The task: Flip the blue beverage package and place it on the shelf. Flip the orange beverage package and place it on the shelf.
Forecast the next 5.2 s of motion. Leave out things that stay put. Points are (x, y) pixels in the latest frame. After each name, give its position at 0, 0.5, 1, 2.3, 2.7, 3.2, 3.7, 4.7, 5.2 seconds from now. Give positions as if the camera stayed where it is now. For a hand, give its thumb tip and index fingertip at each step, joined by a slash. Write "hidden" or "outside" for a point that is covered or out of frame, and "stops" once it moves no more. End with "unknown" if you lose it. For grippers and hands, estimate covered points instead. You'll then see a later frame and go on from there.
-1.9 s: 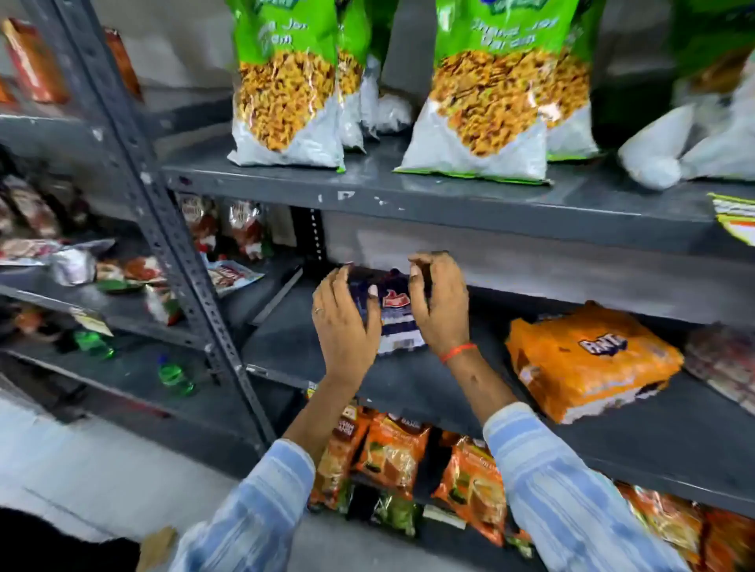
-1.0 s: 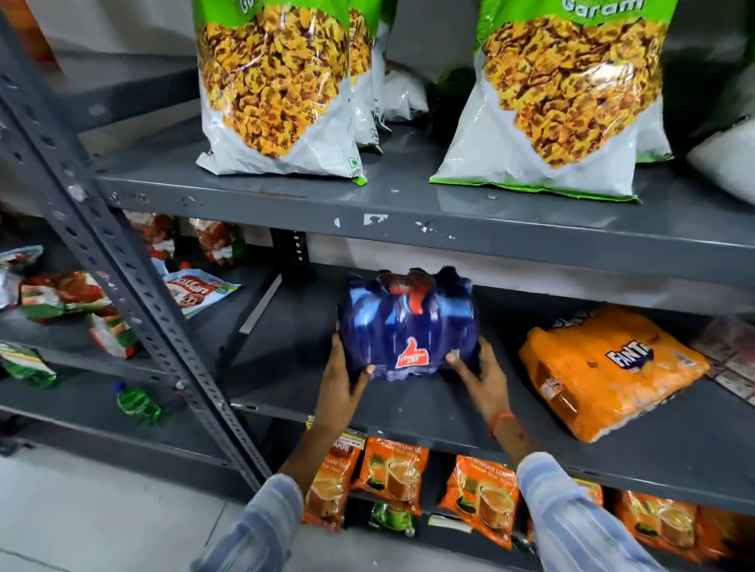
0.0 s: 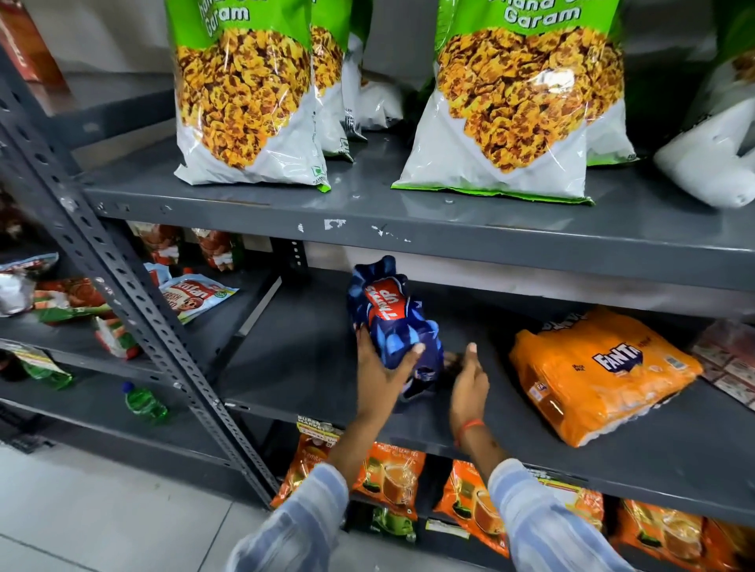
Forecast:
blue Thums Up bottle pack: (394, 326) (386, 314) (375, 347) (323, 356) stops
orange Fanta bottle pack: (604, 372) (604, 372) (604, 372) (604, 372) (594, 371) (605, 362) (576, 376) (554, 373) (542, 378)
left hand: (418, 346)/(374, 324) (403, 353)/(329, 332) (339, 369)/(322, 331) (463, 355)/(407, 321) (591, 377)/(548, 384) (601, 397)/(539, 348) (555, 402)/(494, 373) (574, 402)/(475, 366) (537, 416)/(463, 350)
right hand: (469, 347)/(437, 358) (430, 357)/(401, 363) (441, 320)/(414, 332) (520, 329)/(529, 324) (666, 357)/(681, 366) (673, 387)/(670, 378) (681, 408)/(659, 405) (593, 428)/(552, 441) (640, 360)/(619, 356)

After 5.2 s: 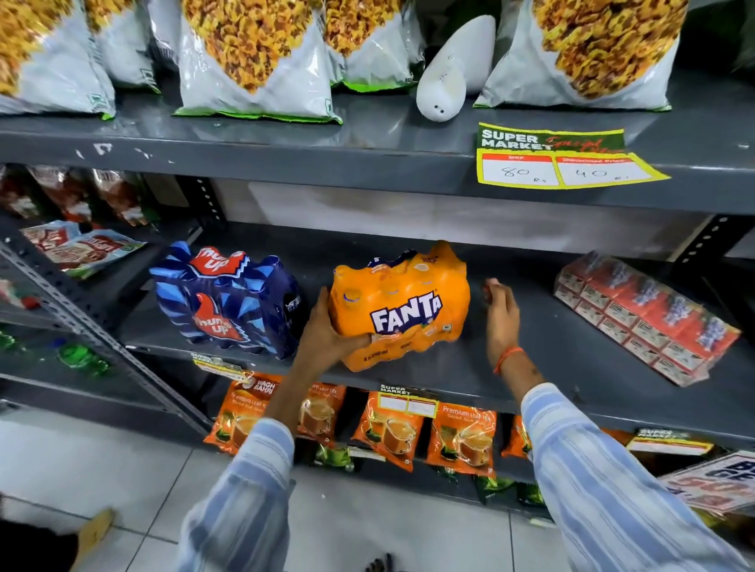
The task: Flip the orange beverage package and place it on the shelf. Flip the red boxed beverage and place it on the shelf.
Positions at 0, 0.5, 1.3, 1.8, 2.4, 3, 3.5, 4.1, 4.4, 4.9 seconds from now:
orange Fanta bottle pack: (399, 307) (388, 320) (383, 321) (379, 321) (360, 316) stops
red juice carton multipack: (645, 317) (645, 317) (645, 317) (645, 317) (645, 317) (616, 314) (590, 316) (565, 341) (566, 336) (551, 328)
left hand: (376, 336)/(330, 285) (346, 336)/(326, 310) (342, 341)/(317, 307) (346, 338)/(310, 308) (430, 306)/(384, 263) (612, 286)/(566, 269) (591, 315)/(554, 302) (716, 391)/(569, 351) (608, 354)/(566, 327) (563, 372)/(521, 321)
right hand: (485, 286)/(477, 285) (462, 299)/(439, 304) (463, 303)/(433, 304) (451, 297)/(426, 304) (478, 287)/(474, 278) (669, 330)/(676, 352) (679, 364)/(698, 339) (724, 347)/(657, 346) (660, 376)/(628, 390) (648, 348)/(637, 343)

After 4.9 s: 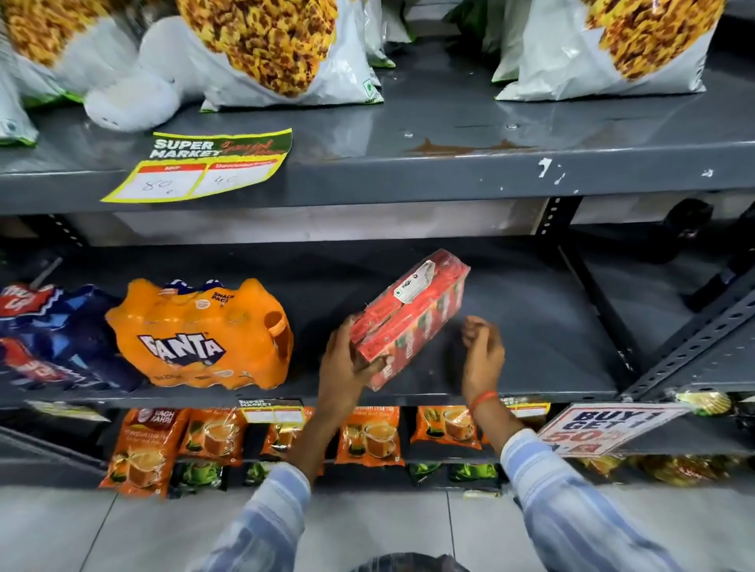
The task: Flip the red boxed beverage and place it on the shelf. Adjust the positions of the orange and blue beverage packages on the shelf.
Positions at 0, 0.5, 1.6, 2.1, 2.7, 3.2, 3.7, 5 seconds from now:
orange Fanta bottle pack: (202, 335) (202, 335) (202, 335) (202, 335) (202, 335) (202, 335) (201, 332) (250, 333)
red juice carton multipack: (408, 316) (372, 342) (379, 350) (422, 347) (440, 347) (462, 348) stops
left hand: (395, 361)/(360, 315) (305, 366)/(291, 349) (308, 369)/(300, 365) (357, 366)/(348, 357) (372, 367)/(362, 352) (326, 338)/(296, 308) (139, 332)/(107, 310) (215, 339)/(178, 316)
right hand: (478, 325)/(466, 321) (442, 320)/(440, 321) (455, 334)/(452, 337) (503, 331)/(496, 332) (522, 337)/(515, 337) (388, 319)/(410, 292) (220, 328)/(258, 301) (279, 337)/(321, 308)

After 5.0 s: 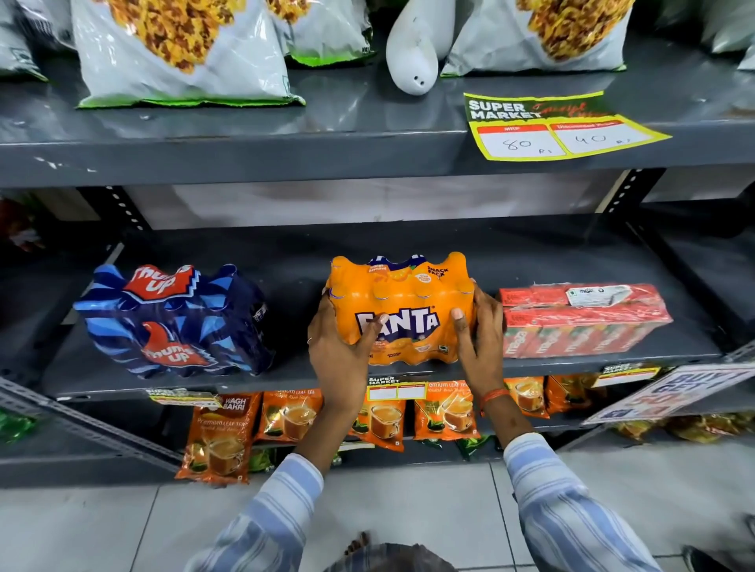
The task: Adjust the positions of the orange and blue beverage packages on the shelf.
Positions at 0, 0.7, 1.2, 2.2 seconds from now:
blue Thums Up bottle pack: (175, 321) (175, 321) (175, 321) (224, 317)
orange Fanta bottle pack: (400, 309) (402, 309) (377, 313) (377, 313)
left hand: (380, 315)/(328, 294) (366, 308)/(307, 279) (158, 305)/(99, 285) (188, 312)/(132, 307)
right hand: (463, 309)/(469, 283) (441, 278)/(467, 251) (226, 300)/(253, 267) (245, 313)/(273, 277)

